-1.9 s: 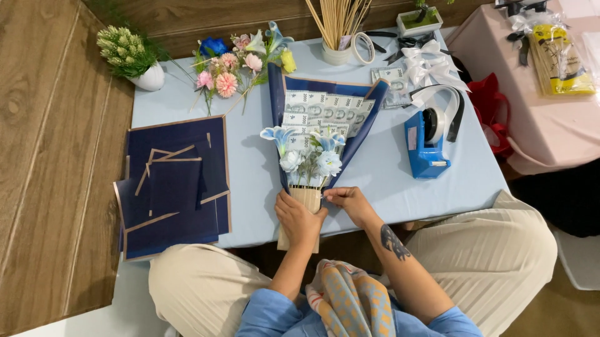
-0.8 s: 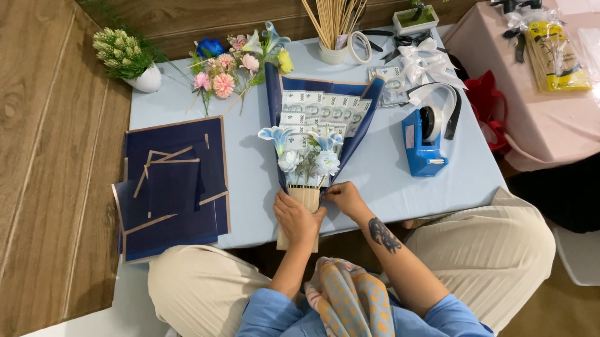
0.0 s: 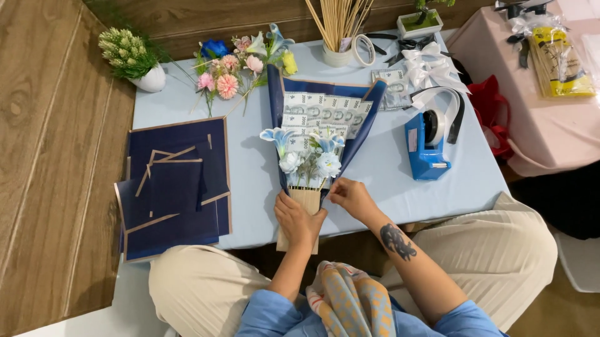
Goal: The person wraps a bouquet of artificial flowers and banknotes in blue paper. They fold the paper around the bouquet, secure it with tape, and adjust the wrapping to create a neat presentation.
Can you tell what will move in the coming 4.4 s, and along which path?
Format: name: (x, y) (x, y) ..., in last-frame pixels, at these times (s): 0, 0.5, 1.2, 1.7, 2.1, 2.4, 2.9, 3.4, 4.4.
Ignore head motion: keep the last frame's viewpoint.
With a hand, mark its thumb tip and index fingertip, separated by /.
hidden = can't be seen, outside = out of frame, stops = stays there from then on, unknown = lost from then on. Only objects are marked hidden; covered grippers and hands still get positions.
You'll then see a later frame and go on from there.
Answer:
left hand: (320, 212)/(283, 191) (320, 213)/(284, 189) (321, 215)/(286, 191) (322, 213)/(287, 191) (309, 207)/(303, 210) (311, 205)/(305, 207) (298, 202)/(298, 203) (295, 204)/(297, 200) (305, 188)/(295, 188)
right hand: (329, 198)/(330, 193) (323, 196)/(322, 199) (320, 200)/(319, 190) (321, 198)/(324, 195) (328, 205)/(347, 190) (326, 209)/(353, 188) (327, 207)/(347, 187) (326, 210)/(315, 202) (319, 215)/(305, 207)

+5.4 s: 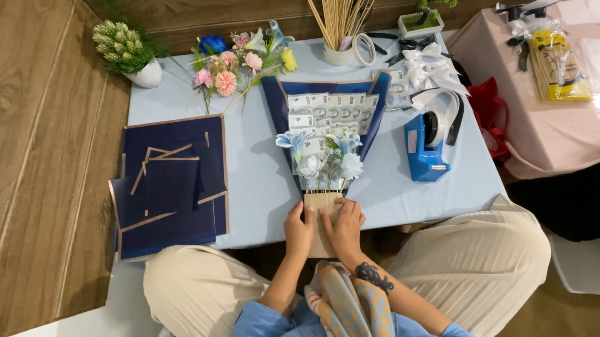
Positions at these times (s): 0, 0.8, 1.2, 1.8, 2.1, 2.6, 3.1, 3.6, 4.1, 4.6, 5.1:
left hand: (309, 207)/(301, 200) (336, 218)/(302, 198) (342, 222)/(298, 200) (337, 222)/(295, 201) (337, 222)/(294, 201) (337, 222)/(295, 200) (337, 221)/(295, 200) (339, 222)/(296, 200) (322, 218)/(301, 199) (320, 214)/(304, 198) (319, 214)/(304, 200)
right hand: (321, 211)/(337, 205) (344, 207)/(346, 199) (350, 212)/(349, 197) (448, 152)/(451, 154) (441, 152)/(443, 152) (449, 158)/(452, 160) (441, 175)/(442, 179) (381, 199)/(396, 187) (352, 213)/(365, 199) (354, 211)/(362, 200) (350, 187)/(353, 184)

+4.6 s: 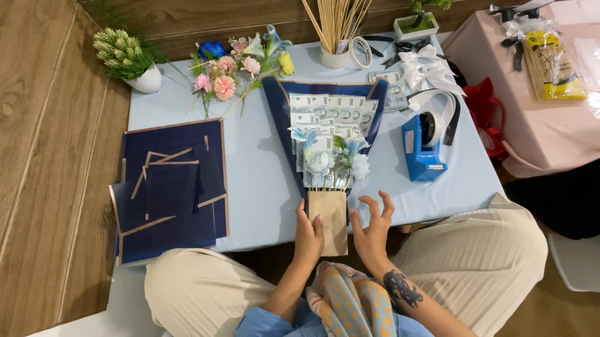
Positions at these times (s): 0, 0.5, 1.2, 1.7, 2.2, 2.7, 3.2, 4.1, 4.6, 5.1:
right hand: (353, 212)/(361, 201) (348, 188)/(351, 185) (300, 189)/(302, 191) (292, 194)/(293, 194) (299, 198)/(296, 195) (308, 185)/(309, 187) (312, 196)/(317, 190) (365, 181)/(367, 184) (354, 200)/(355, 201) (343, 197)/(341, 199)

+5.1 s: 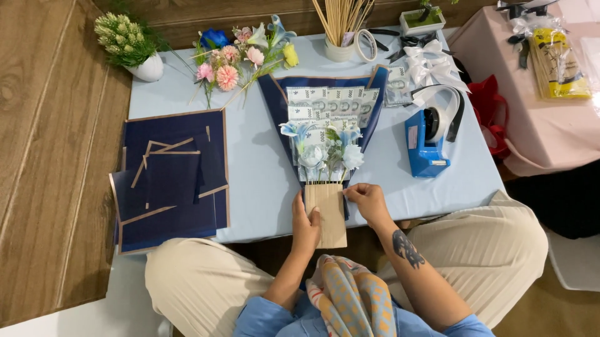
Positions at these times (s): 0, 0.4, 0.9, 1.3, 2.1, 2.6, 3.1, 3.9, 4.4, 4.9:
left hand: (316, 208)/(300, 190) (316, 208)/(300, 191) (317, 209)/(302, 192) (314, 207)/(298, 188) (313, 210)/(304, 188) (324, 220)/(299, 190) (321, 215)/(289, 193) stops
right hand: (345, 191)/(343, 193) (339, 191)/(339, 192) (338, 208)/(336, 190) (335, 209)/(333, 191) (332, 207)/(331, 191) (334, 210)/(325, 194) (434, 144)/(435, 142) (441, 144)/(442, 142) (449, 140)/(454, 132) (456, 199)/(457, 174)

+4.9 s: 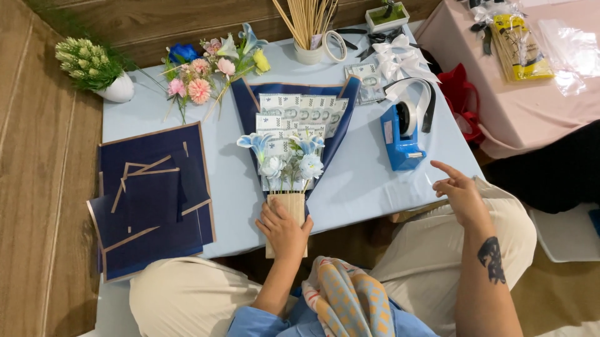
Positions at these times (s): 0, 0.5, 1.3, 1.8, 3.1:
right hand: (437, 188)/(435, 163) (437, 194)/(432, 165) (426, 181)/(422, 164) (408, 192)/(401, 176) (275, 195)/(261, 183)

